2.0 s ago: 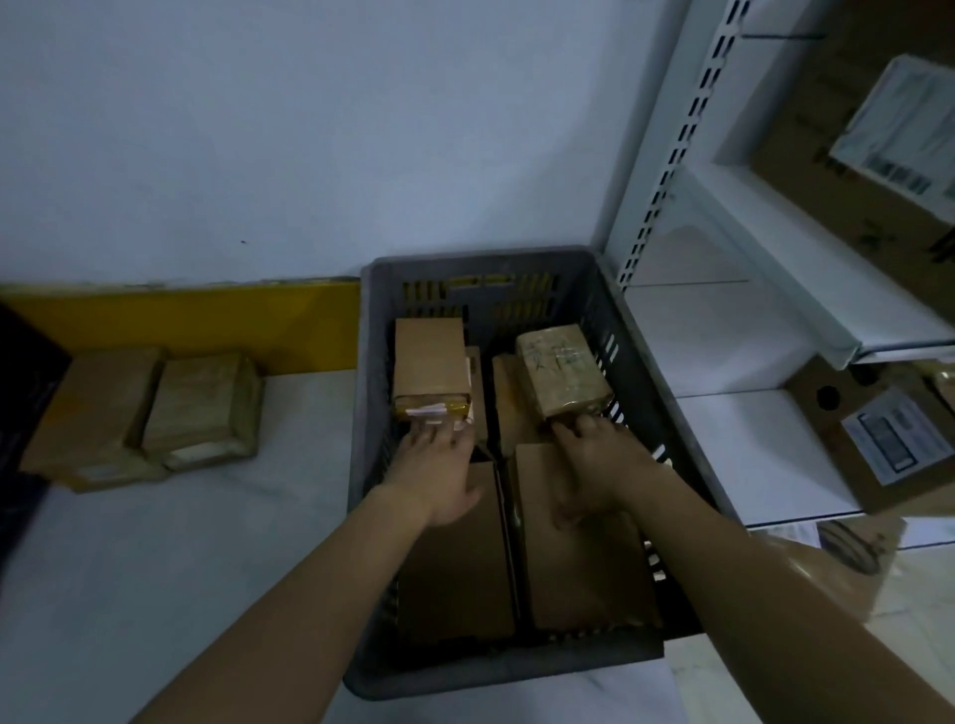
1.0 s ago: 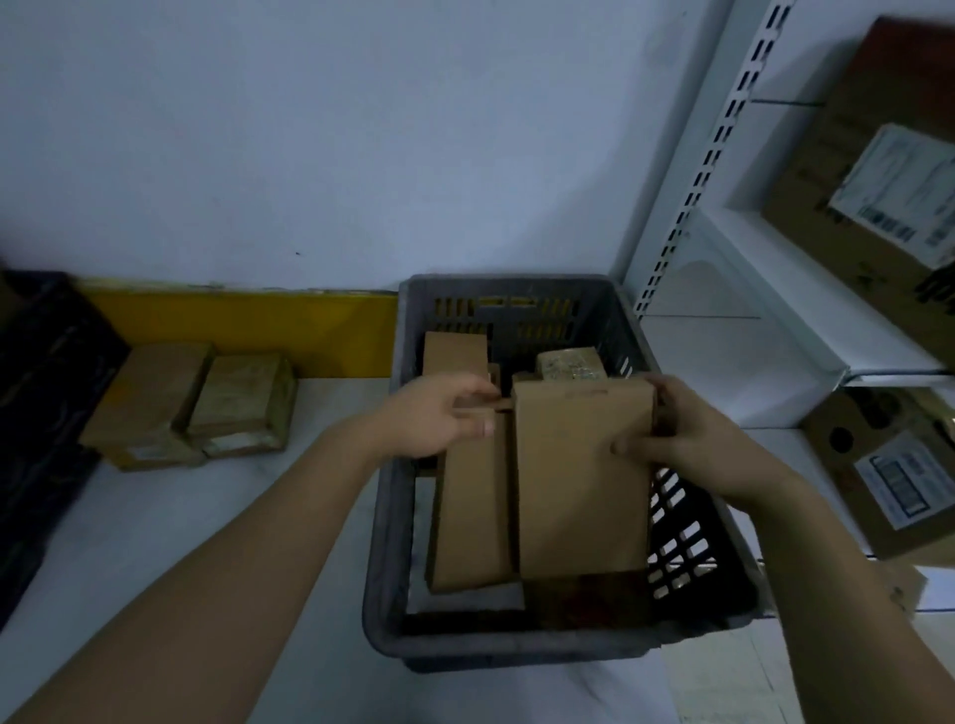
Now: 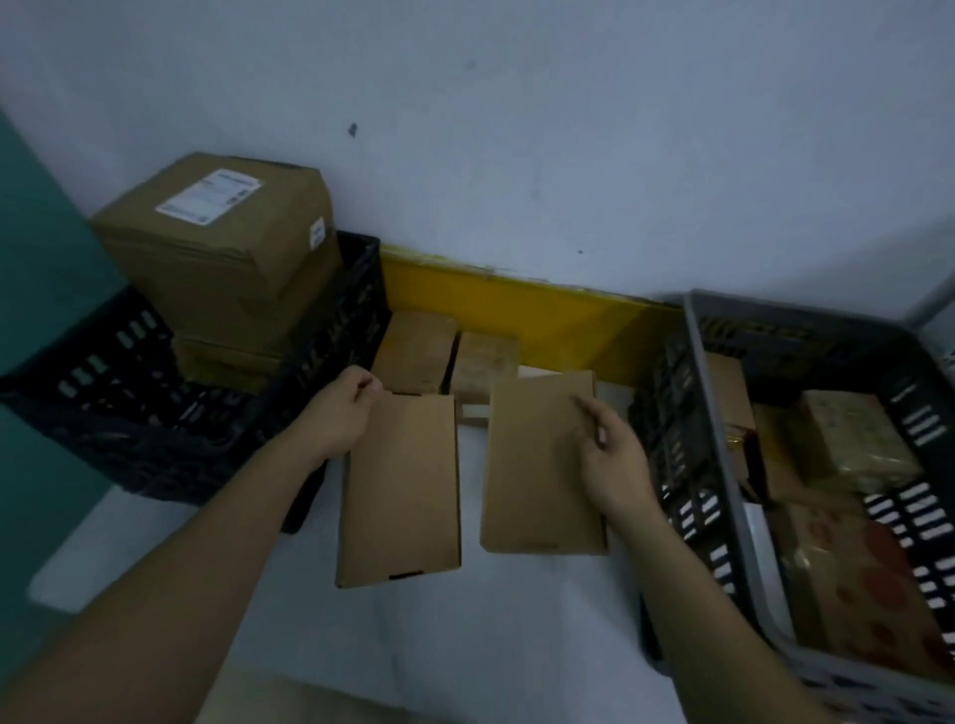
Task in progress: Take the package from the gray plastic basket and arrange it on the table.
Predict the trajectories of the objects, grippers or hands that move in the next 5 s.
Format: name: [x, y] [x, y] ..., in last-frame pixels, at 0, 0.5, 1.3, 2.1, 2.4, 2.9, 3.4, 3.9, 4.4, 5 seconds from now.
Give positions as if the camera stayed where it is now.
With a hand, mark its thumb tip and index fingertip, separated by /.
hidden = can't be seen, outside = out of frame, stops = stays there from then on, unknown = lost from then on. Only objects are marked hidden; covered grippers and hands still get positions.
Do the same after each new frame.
flat brown cardboard box: [400, 488] [385, 493] [389, 485] [374, 474] stops
flat brown cardboard box: [543, 464] [478, 484] [465, 484] stops
taped box with handwriting: [854, 439] [854, 439] [854, 439] [854, 439] [854, 439] [854, 439] [854, 439] [826, 399] [773, 313] [684, 341]
left hand: [378, 379]/[380, 390] [379, 417]/[380, 420] [405, 475]/[390, 425] [504, 403]/[494, 360] [619, 392]/[598, 339] [798, 458]/[782, 397] [785, 461]/[772, 414] [796, 409]/[754, 374] [761, 314]/[716, 302] [668, 342]/[628, 341]
right hand: [583, 429]/[580, 396] [499, 489]/[511, 443] [451, 501]/[499, 459] [536, 445]/[574, 415] [649, 435]/[688, 393] [825, 539]/[838, 494] [798, 472]/[868, 443] [812, 434]/[868, 404] [798, 386]/[795, 385] [727, 395]/[738, 390]

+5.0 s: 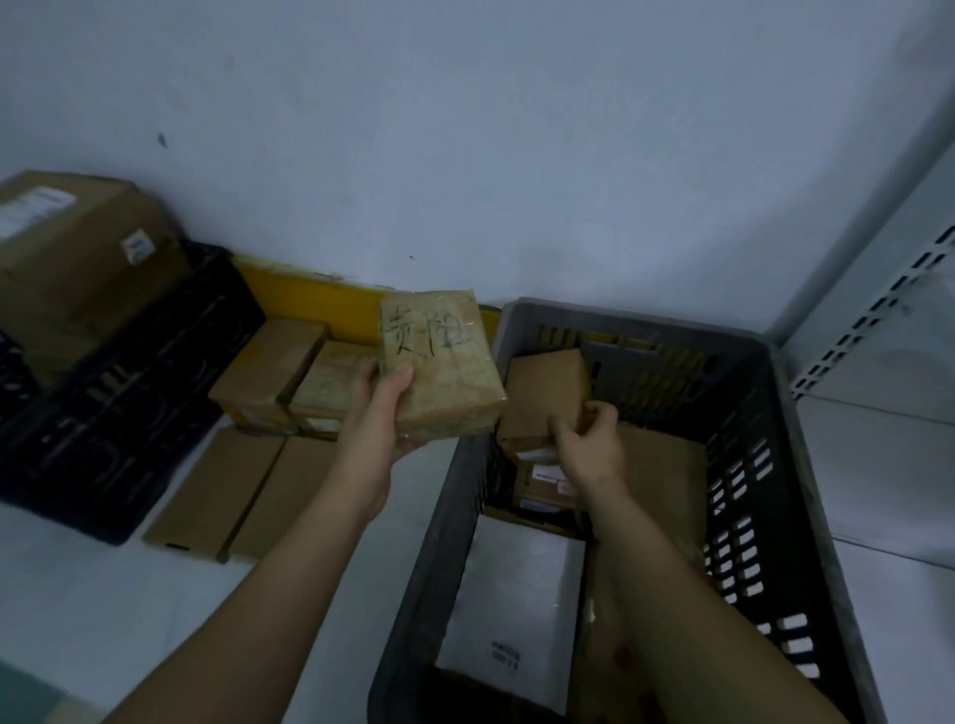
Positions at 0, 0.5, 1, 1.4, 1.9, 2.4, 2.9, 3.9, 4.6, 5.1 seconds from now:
taped box with handwriting: [440, 363] [334, 378] [261, 404] [291, 405] [308, 392] [366, 448] [382, 475] hidden [373, 482] [373, 482]
small brown cardboard box: [543, 402] [458, 276] [388, 383] [411, 390] stops
white padded envelope: [515, 609] [515, 609] [515, 609] [515, 609] [515, 609] [515, 609] [515, 609] [515, 609] [515, 609] [530, 539]
left hand: [406, 364]/[396, 361] [299, 393]/[290, 392] [223, 404]/[227, 402] [258, 408]/[254, 404] [278, 393]/[278, 389] [300, 458]/[308, 431] [299, 548]/[315, 499] [392, 458]/[401, 393] [487, 498]/[481, 424] [511, 500]/[488, 411]
right hand: [558, 417]/[583, 410] [499, 324]/[549, 291] [411, 387]/[442, 364] [422, 410]/[445, 394] [369, 373]/[398, 374] [367, 466]/[418, 443] [386, 493]/[419, 462] [436, 456]/[485, 416] [548, 617]/[546, 527] [590, 495]/[581, 485]

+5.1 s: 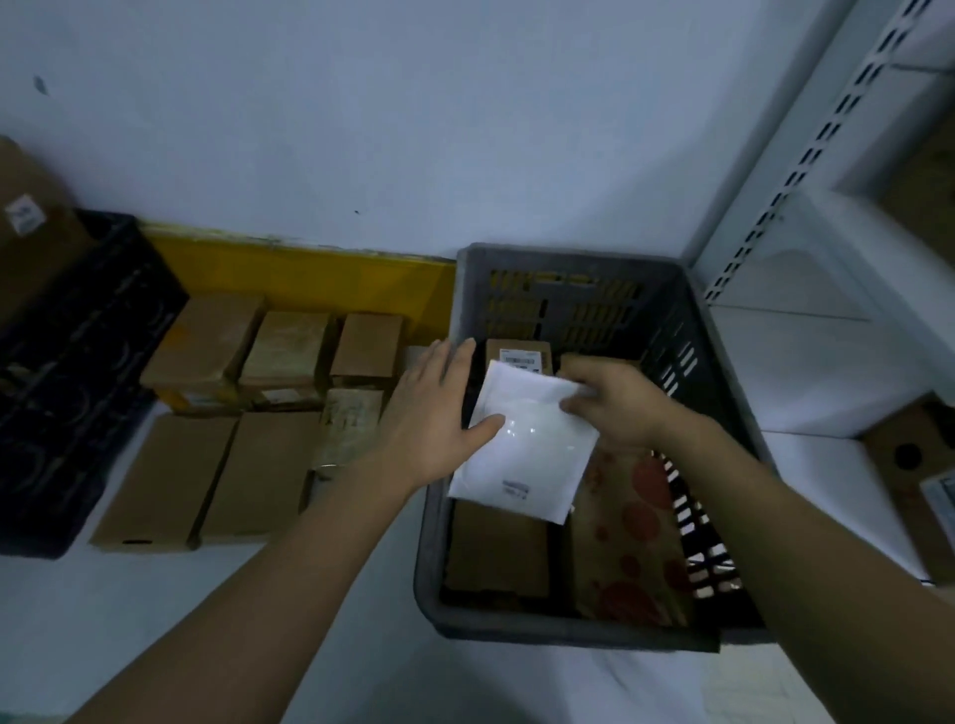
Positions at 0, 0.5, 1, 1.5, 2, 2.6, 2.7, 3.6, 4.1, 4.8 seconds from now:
white padded envelope: [525, 440] [513, 334] [502, 355] [502, 361] [432, 320] [124, 332] [54, 345] [33, 388] [82, 368] [191, 402]
cardboard box with red dots: [630, 530] [630, 530] [622, 535] [619, 534] [644, 439] [366, 335] [292, 357] [166, 505] [118, 502] [134, 463]
left hand: [501, 414]/[467, 342] [463, 338]/[459, 335] [462, 360]/[458, 357] [462, 362]/[461, 359] [389, 343]/[389, 326] [54, 362]/[66, 344] outside outside [13, 375]/[15, 356] [147, 404]/[144, 373]
right hand: [564, 405]/[555, 397] [595, 431]/[622, 408] [598, 496]/[616, 463] [615, 512]/[618, 465] [695, 364]/[707, 319] [440, 218]/[431, 234] [356, 246]/[359, 265] [209, 399]/[231, 398] [104, 515]/[165, 427] [247, 435]/[252, 399]

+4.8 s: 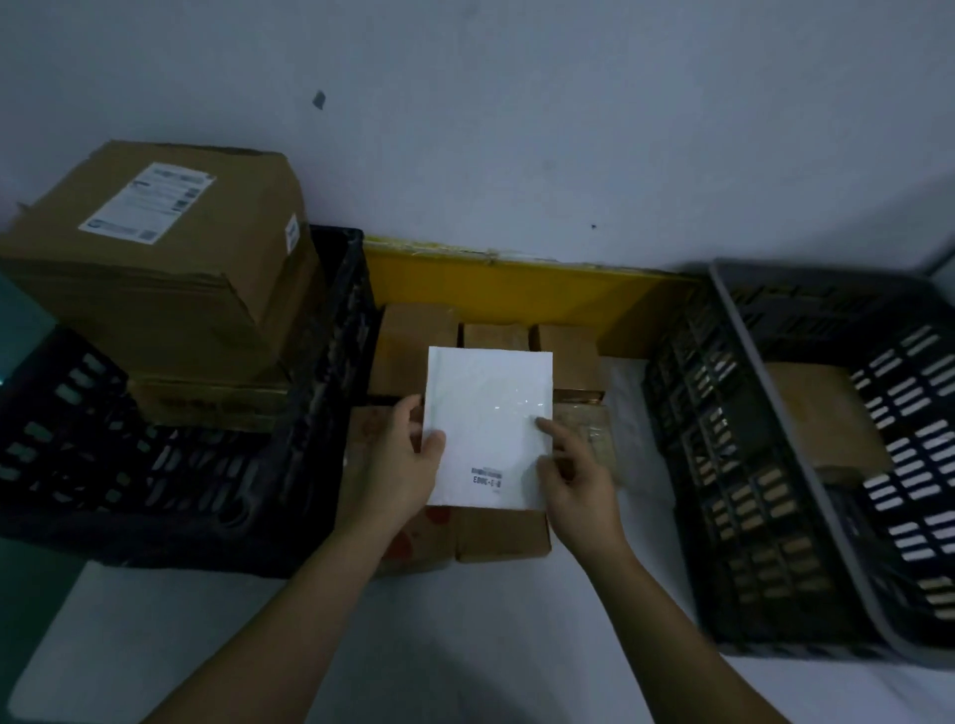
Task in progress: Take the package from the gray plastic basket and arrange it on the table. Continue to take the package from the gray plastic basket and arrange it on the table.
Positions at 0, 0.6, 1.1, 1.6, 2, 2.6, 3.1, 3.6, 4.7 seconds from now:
white padded envelope: [488, 427] [502, 475] [496, 485] [511, 487] stops
flat brown cardboard box: [827, 544] [827, 544] [827, 544] [827, 544] [827, 544] [827, 544] [784, 557] [932, 450] [786, 343]
left hand: [440, 429]/[419, 396] [455, 510]/[431, 451] [455, 501]/[436, 449] [545, 468]/[521, 417] [680, 471]/[659, 408] [840, 451]/[769, 380] [800, 451]/[757, 381] [840, 425]/[760, 367] [712, 349]/[671, 341]
right hand: [543, 459]/[543, 423] [521, 513]/[531, 471] [503, 537]/[520, 490] [587, 506]/[603, 459] [826, 487]/[864, 441] [795, 517]/[790, 442] [763, 533]/[736, 461] [905, 398]/[895, 381] [753, 534]/[720, 469]

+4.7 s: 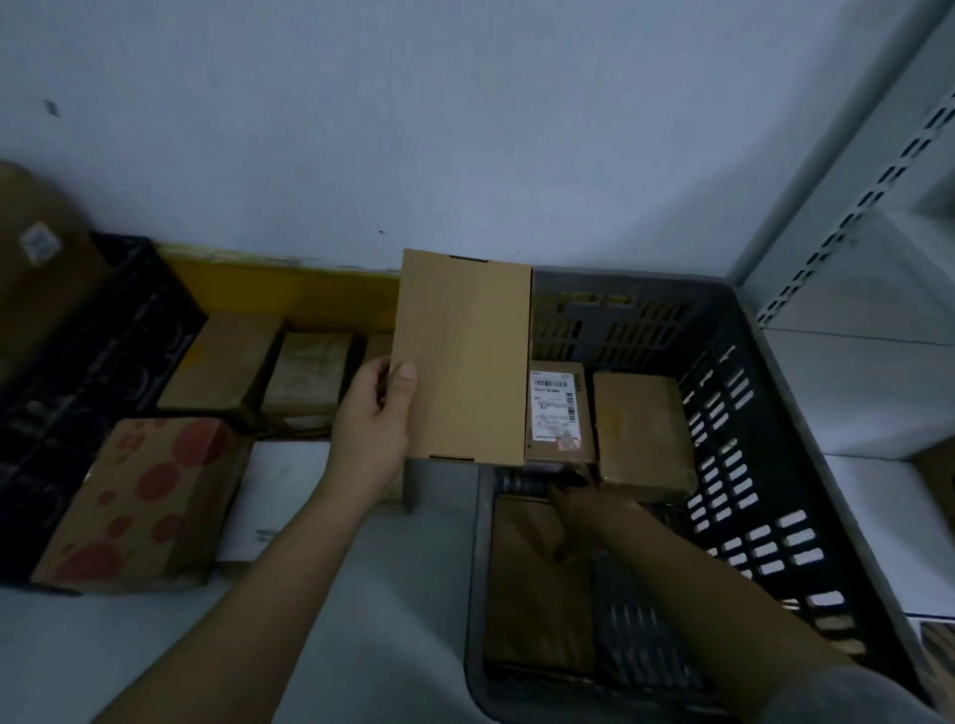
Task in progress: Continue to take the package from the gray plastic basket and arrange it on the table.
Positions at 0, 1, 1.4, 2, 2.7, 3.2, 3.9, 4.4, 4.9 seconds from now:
flat brown cardboard box: [463, 358] [325, 387] [173, 385] [256, 483] [290, 499] [275, 511] stops
flat brown cardboard box: [540, 582] [596, 396] [404, 405] [361, 406] [363, 397] [290, 375] [223, 346] [222, 354] [220, 356]
left hand: [405, 364]/[398, 354] [264, 414]/[249, 388] [109, 415]/[101, 392] [223, 495]/[222, 461] [274, 543]/[258, 490] [234, 404]/[233, 386] [203, 466]/[180, 418] [197, 466]/[183, 418] [278, 411]/[267, 366]
right hand: [561, 557]/[550, 486] [669, 281]/[703, 268] [459, 295]/[473, 281] [406, 332]/[422, 311] [396, 328]/[404, 309] [335, 351]/[358, 320] [249, 379]/[261, 343] [219, 396]/[265, 360] [314, 395]/[362, 356]

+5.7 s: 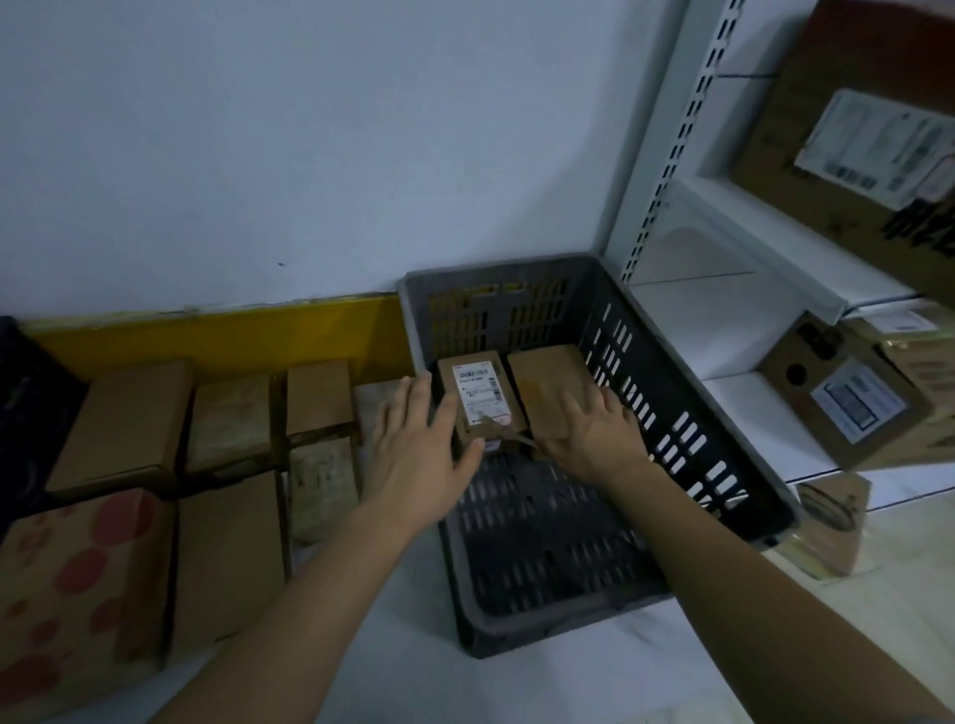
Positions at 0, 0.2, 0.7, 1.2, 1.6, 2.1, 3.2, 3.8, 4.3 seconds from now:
brown box with yellow tape patch: [554, 390] [554, 390] [554, 390] [560, 380] [582, 337] [480, 309] [225, 372] [195, 392] [189, 395]
left hand: [480, 436]/[451, 385] [497, 423]/[472, 373] [503, 409]/[478, 362] [492, 411]/[459, 375] [506, 389]/[485, 356] [463, 341]/[429, 323] [152, 452]/[95, 439] [140, 503]/[107, 462] [179, 477]/[153, 437]
right hand: [534, 434]/[565, 388] [535, 439]/[570, 395] [523, 438]/[566, 396] [524, 434]/[564, 393] [547, 394]/[586, 349] [489, 399]/[521, 331] [261, 379]/[312, 346] [246, 404]/[291, 390] [296, 424]/[337, 396]

